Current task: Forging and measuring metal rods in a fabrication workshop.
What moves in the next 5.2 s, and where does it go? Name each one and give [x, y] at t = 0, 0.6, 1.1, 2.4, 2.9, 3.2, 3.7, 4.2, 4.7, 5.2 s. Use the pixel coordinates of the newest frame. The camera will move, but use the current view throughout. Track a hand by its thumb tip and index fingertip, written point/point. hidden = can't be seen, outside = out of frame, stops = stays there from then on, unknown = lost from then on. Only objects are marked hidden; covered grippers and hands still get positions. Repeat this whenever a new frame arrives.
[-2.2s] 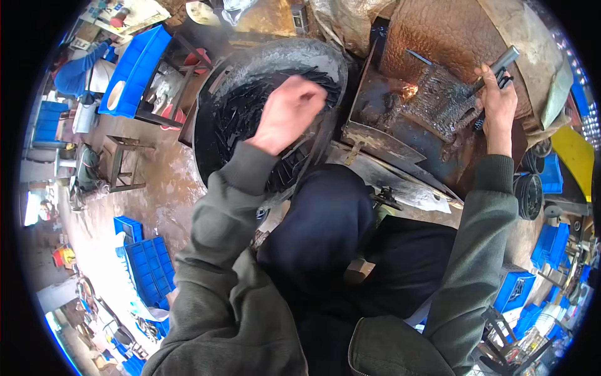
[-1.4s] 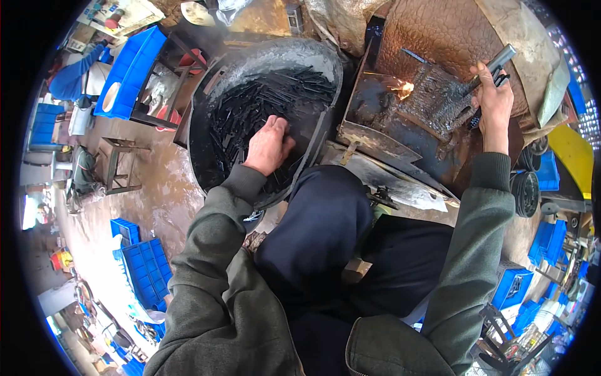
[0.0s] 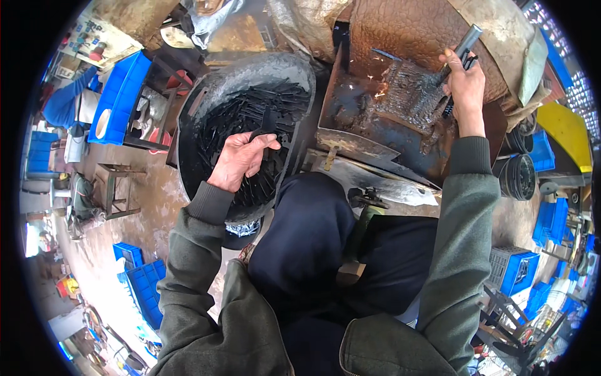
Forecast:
metal lever handle with hinged clamp plate: [445, 70] [441, 74] [442, 70] [447, 69] [445, 69] [445, 69] [448, 65] [442, 163] [406, 189] [406, 189]
bundle of dark metal blanks: [459, 83] [457, 73] [454, 74] [459, 83] [457, 82] [456, 83] [455, 82] [444, 163] [446, 161] [454, 141]
small bunch of black metal blanks: [265, 127] [409, 44] [416, 51] [406, 48] [402, 47] [402, 47] [412, 45] [407, 56] [398, 100] [411, 81]
left hand: [271, 139]/[275, 146] [402, 62]/[404, 78] [415, 66]/[417, 80] [409, 64]/[410, 75] [404, 62]/[407, 74] [403, 62]/[407, 73] [417, 64]/[418, 74] [407, 69]/[400, 77] [388, 107]/[380, 103] [414, 96]/[411, 101]
right hand: [447, 50]/[450, 51] [445, 48]/[449, 50] [443, 49]/[447, 51] [444, 51]/[450, 51] [444, 50]/[449, 50] [444, 50]/[448, 50] [444, 50]/[449, 51] [423, 164]/[424, 151] [426, 172]/[422, 163] [457, 109]/[449, 107]

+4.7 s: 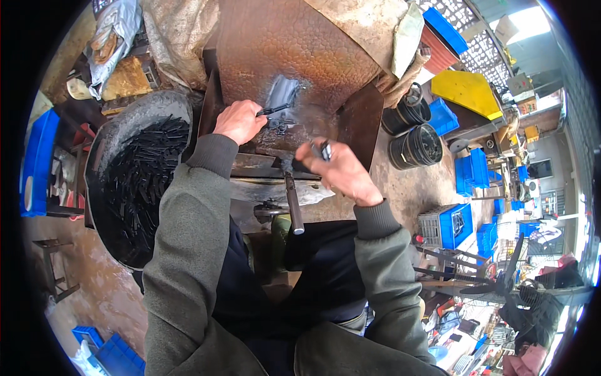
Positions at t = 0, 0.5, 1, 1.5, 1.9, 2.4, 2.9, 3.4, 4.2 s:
metal lever handle with hinged clamp plate: [290, 188] [290, 188] [290, 188] [290, 188] [290, 188] [290, 188] [306, 179] [320, 91] [319, 61]
bundle of dark metal blanks: [323, 151] [328, 131] [331, 131] [339, 136] [339, 139] [319, 166] [314, 181] [331, 114] [335, 76]
small bunch of black metal blanks: [271, 110] [278, 89] [274, 85] [278, 115] [278, 109] [252, 92] [251, 76] [285, 66] [289, 62]
slim gray metal blade blank: hidden hidden [307, 115] [321, 116] hidden hidden hidden hidden hidden
left hand: [263, 119]/[256, 117] [281, 101]/[281, 107] [265, 97]/[269, 107] [268, 118]/[269, 117] [270, 115]/[269, 111] [246, 101]/[242, 100] [247, 87]/[249, 92] [279, 79]/[283, 81] [284, 75]/[290, 82]
right hand: [306, 167]/[300, 160] [324, 101]/[317, 102] [325, 101]/[319, 106] [344, 103]/[334, 109] [355, 103]/[344, 108] [311, 166]/[309, 157] [290, 189]/[289, 173] [314, 84]/[316, 85] [318, 55]/[321, 59]

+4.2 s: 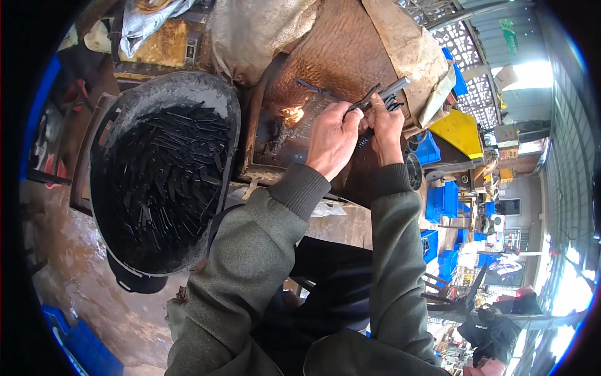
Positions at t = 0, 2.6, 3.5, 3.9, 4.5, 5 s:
bundle of dark metal blanks: [380, 117] hidden [367, 116] stops
small bunch of black metal blanks: [362, 101] [312, 80] [315, 80] [319, 81] stops
left hand: [357, 112]/[355, 118] [309, 92]/[312, 98] [311, 94]/[314, 98] stops

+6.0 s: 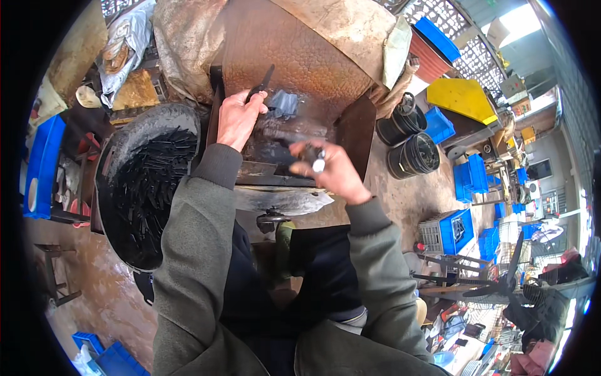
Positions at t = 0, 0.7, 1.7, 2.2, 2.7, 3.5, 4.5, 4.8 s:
metal lever handle with hinged clamp plate: [312, 155] [292, 193] [292, 193] [292, 193] [292, 193] [289, 194] [301, 89] [310, 83]
bundle of dark metal blanks: [315, 154] [333, 154] [328, 142] [332, 149] [338, 153] [295, 204] [313, 98] [324, 91]
small bunch of black metal blanks: [262, 84] [269, 128] [303, 111] [275, 128] [276, 133] hidden hidden hidden
slim gray metal blade blank: hidden hidden [307, 123] [312, 136] hidden hidden hidden hidden
slim gray metal blade blank: hidden hidden hidden hidden hidden [264, 129] [252, 88] [252, 88]
left hand: [259, 93]/[261, 101] [261, 133]/[258, 132] [301, 119]/[303, 129] [263, 131]/[266, 130] [267, 133]/[270, 131] [248, 122]/[243, 123] [261, 103]/[260, 102] [272, 100]/[270, 101]
right hand: [293, 166]/[295, 153] [318, 143]/[313, 139] [320, 116]/[316, 115] [330, 119]/[323, 123] [350, 118]/[341, 122] [297, 210]/[286, 197] [300, 73]/[306, 77] [308, 67]/[311, 72]

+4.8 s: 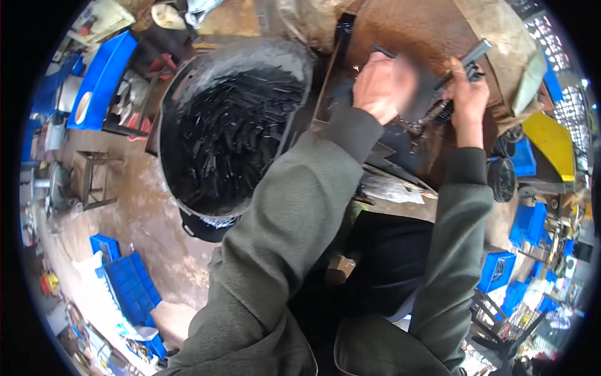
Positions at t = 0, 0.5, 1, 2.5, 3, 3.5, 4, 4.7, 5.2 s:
metal lever handle with hinged clamp plate: [451, 76] [444, 78] [440, 77] [443, 75] [442, 76] [443, 74] [443, 74] [440, 78] [434, 78]
bundle of dark metal blanks: [460, 91] [458, 89] [453, 89] [453, 89] [453, 90] [451, 89] [450, 90] [449, 91] [446, 85]
small bunch of black metal blanks: hidden hidden hidden hidden [227, 147] [192, 120] [212, 125] [251, 168] [407, 52]
left hand: [407, 77]/[403, 77] [335, 75]/[337, 73] [219, 152]/[225, 132] [222, 164]/[233, 152] [225, 163]/[234, 155] [196, 124]/[198, 121] [216, 122]/[224, 119] [249, 145]/[262, 150] [396, 67]/[388, 69]

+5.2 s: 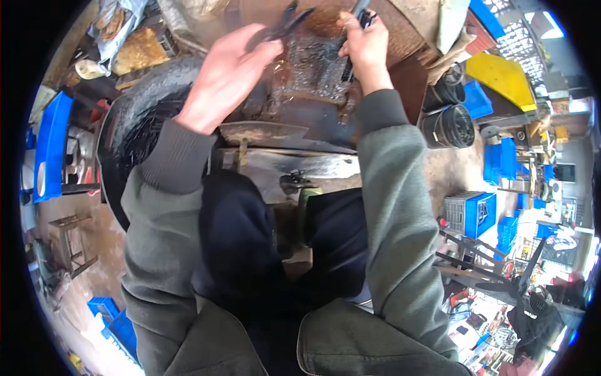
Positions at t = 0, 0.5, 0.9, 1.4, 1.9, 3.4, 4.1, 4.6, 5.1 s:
metal lever handle with hinged clamp plate: [340, 42] [345, 35] [347, 36] [350, 43] [353, 50] [324, 167] stops
bundle of dark metal blanks: [356, 45] [357, 47] [359, 50] [362, 61] [366, 74] [363, 108] [383, 122] [384, 127] [348, 161]
small bunch of black metal blanks: [285, 26] [307, 23] [299, 22] [299, 23] [299, 23] [327, 59] [308, 82] [306, 78] [275, 56]
slim gray metal blade blank: hidden hidden hidden hidden hidden [349, 71] [364, 97] hidden hidden
left hand: [274, 46]/[272, 51] [306, 35]/[306, 38] [300, 36]/[300, 38] [301, 37]/[297, 41] [303, 40]/[299, 47] [330, 75]/[331, 85] [291, 86]/[294, 84] [300, 84]/[297, 79] [271, 67]/[271, 68]

